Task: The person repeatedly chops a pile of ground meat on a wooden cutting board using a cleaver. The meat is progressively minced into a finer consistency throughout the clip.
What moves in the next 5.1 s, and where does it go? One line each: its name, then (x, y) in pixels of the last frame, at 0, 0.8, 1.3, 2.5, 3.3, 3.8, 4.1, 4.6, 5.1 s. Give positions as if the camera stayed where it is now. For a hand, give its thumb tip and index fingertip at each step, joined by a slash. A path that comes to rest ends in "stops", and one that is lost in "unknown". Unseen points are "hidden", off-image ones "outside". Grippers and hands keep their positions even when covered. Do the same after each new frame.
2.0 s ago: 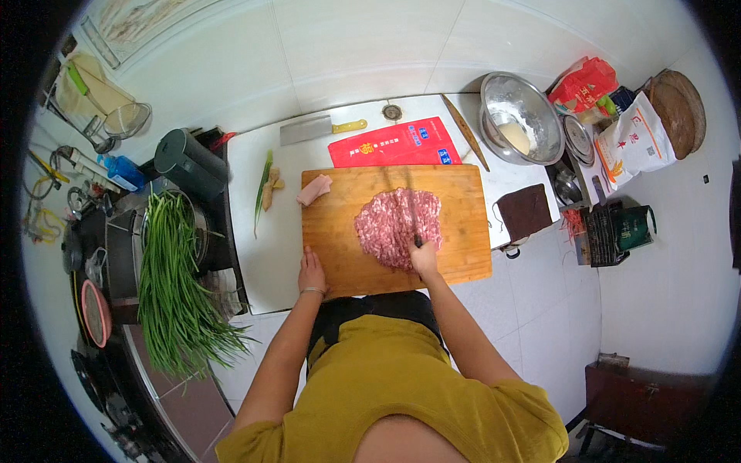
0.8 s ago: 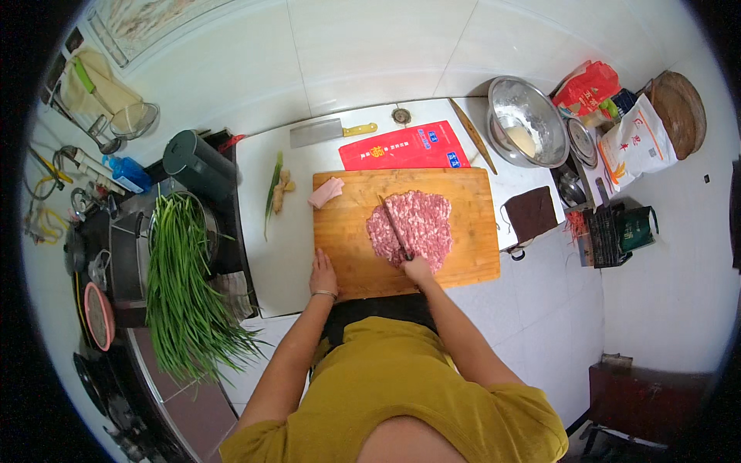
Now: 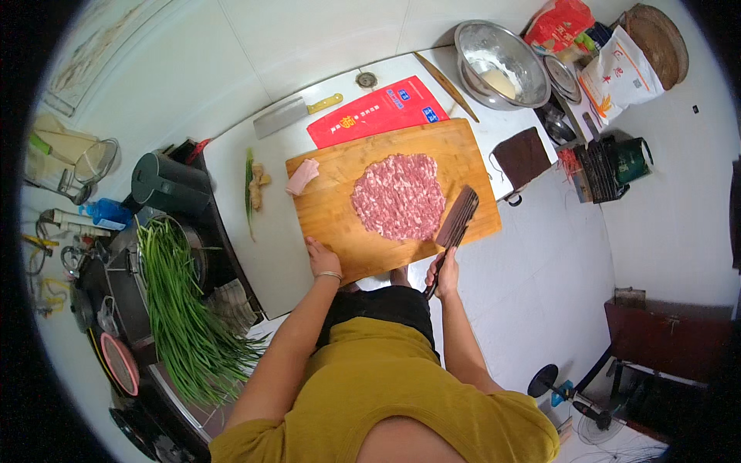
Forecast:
black-handled cleaver: (453, 227) (429, 233) (398, 202) (423, 175) (418, 177) (422, 167) (413, 181) (430, 163) (413, 191)
left hand: (323, 255)/(313, 240) (341, 278)/(315, 241) (342, 276)/(315, 241) (343, 271)/(320, 237) unknown
right hand: (455, 248)/(438, 260) (422, 241)/(402, 253) (386, 227)/(399, 240) (441, 196)/(449, 200) (436, 198)/(445, 203) (439, 197)/(445, 206) (433, 203)/(439, 210) (440, 201)/(441, 211) (429, 215)/(433, 221)

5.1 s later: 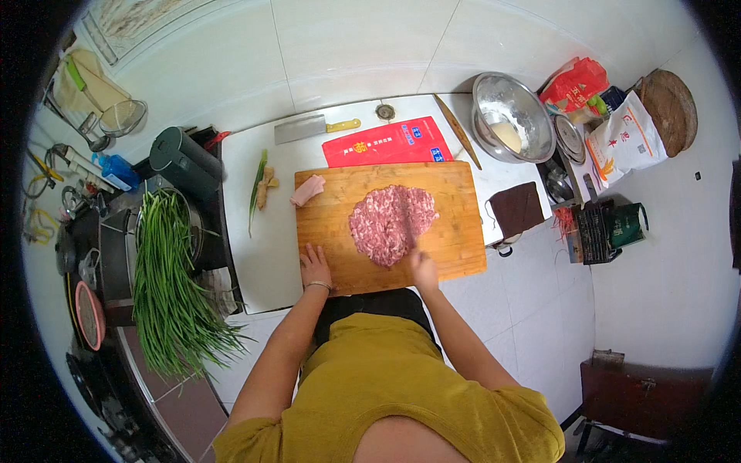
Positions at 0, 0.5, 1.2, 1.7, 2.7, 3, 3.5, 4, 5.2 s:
black-handled cleaver: (408, 222) (397, 225) (392, 237) (412, 216) (432, 210) (458, 197) (428, 211) (451, 199) (457, 199)
right hand: (419, 247)/(421, 254) (414, 249)/(420, 257) (407, 257)/(413, 261) (422, 237)/(426, 246) (440, 224)/(439, 234) (452, 220)/(449, 231) (442, 222)/(442, 236) (456, 216)/(454, 238) (463, 220)/(446, 238)

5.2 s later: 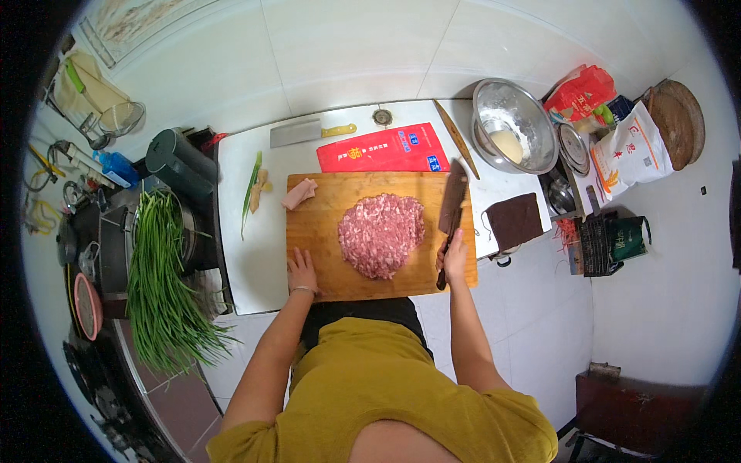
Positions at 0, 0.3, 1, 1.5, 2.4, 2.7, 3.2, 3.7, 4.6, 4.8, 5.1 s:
black-handled cleaver: (452, 211) (433, 219) (413, 233) (427, 217) (420, 225) (425, 204) (391, 234) (399, 234) (403, 214) (385, 234) (391, 231)
right hand: (456, 233)/(438, 250) (445, 236)/(435, 258) (427, 239)/(422, 260) (436, 234)/(424, 255) (416, 241)/(414, 255) (430, 231)/(419, 252) (402, 247)/(403, 261) (411, 239)/(410, 264) (407, 238)/(405, 260) (396, 242)/(399, 263) (396, 240)/(397, 256)

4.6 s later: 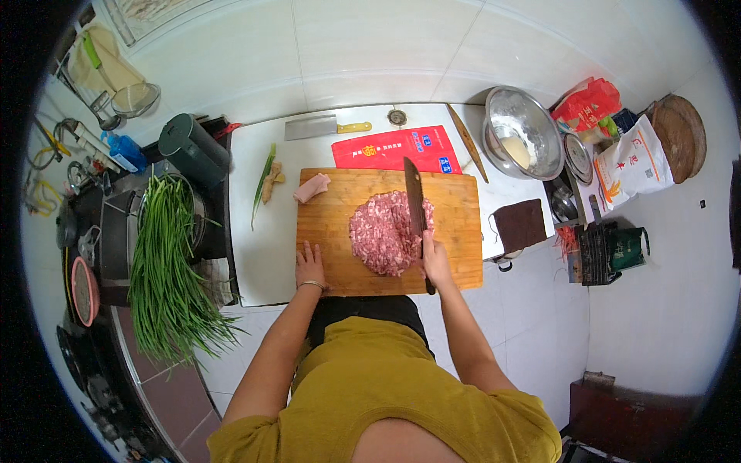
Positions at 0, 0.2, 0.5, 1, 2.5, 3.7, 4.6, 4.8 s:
black-handled cleaver: (417, 212) (397, 231) (403, 228) (391, 237) (416, 243) (437, 223) (399, 234) (419, 220)
pile of minced meat: (389, 231) (389, 231) (389, 231) (389, 231) (397, 218) stops
right hand: (421, 235)/(416, 257) (408, 239)/(408, 261) (409, 236)/(407, 253) (403, 249)/(403, 264) (438, 248)/(438, 273) (442, 248)/(430, 269) (412, 248)/(410, 260) (424, 253)/(417, 268)

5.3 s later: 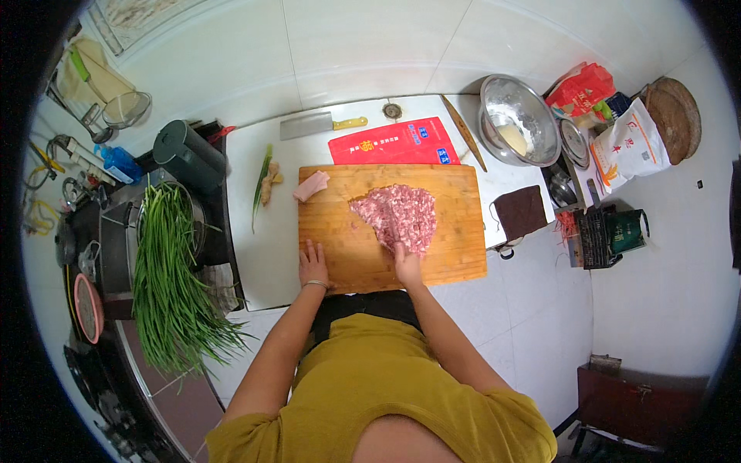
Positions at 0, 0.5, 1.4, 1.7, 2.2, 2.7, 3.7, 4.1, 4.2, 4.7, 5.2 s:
black-handled cleaver: (394, 228) (378, 220) (360, 201) (355, 204) (351, 207) (353, 214) (380, 209) (378, 220) (373, 222) (396, 199) (402, 201)
right hand: (401, 242)/(401, 255) (392, 234)/(395, 246) (373, 229)/(374, 242) (368, 227)/(370, 241) (366, 231)/(369, 244) (368, 232)/(377, 244) (386, 233)/(388, 247) (388, 232)/(391, 247) (386, 229)/(391, 247) (403, 224)/(400, 241) (403, 225)/(401, 236)

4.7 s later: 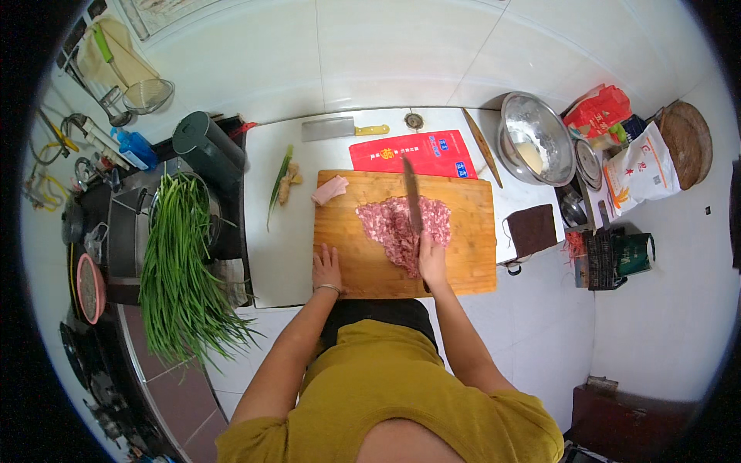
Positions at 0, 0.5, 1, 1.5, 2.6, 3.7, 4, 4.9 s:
black-handled cleaver: (415, 208) (420, 211) (404, 228) (425, 213) (427, 216) (419, 223) (436, 238) (440, 240)
right hand: (420, 234)/(414, 251) (420, 235)/(416, 246) (414, 238)/(416, 246) (435, 234)/(430, 251) (439, 238)/(433, 254) (434, 247)/(432, 267) (447, 250)/(441, 270) (446, 261)/(437, 277)

